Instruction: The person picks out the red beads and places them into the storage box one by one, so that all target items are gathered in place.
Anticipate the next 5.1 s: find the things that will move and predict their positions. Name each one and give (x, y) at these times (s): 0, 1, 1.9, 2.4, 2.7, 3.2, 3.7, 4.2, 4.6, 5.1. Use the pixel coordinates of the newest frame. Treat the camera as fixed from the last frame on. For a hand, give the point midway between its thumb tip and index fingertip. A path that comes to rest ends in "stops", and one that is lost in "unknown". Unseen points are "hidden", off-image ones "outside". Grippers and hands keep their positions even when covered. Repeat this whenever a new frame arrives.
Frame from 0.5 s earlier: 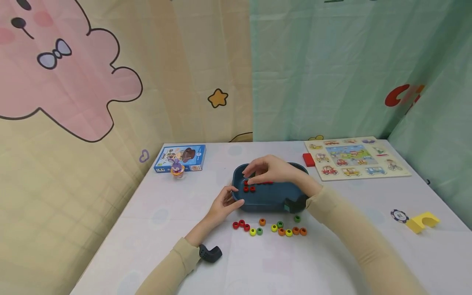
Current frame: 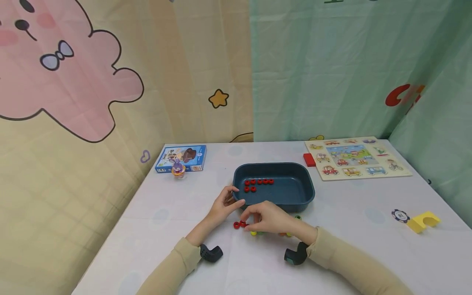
red bead: (246, 226) (247, 226) (256, 188) (258, 174) (258, 179) (259, 185) (262, 190) stops
right hand: (241, 227) (243, 229) (255, 189) (255, 175) (255, 181) (256, 186) (255, 186) (247, 187) (240, 224) (237, 226)

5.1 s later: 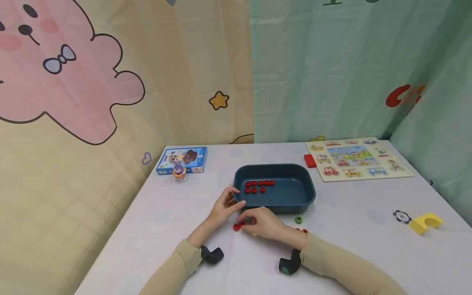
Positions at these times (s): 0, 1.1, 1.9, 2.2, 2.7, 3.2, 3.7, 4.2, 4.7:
red bead: (242, 224) (256, 201) (265, 180) (267, 186) (267, 190) stops
right hand: (237, 227) (254, 202) (262, 180) (265, 187) (265, 189) (260, 166) (243, 221) (234, 232) (236, 236)

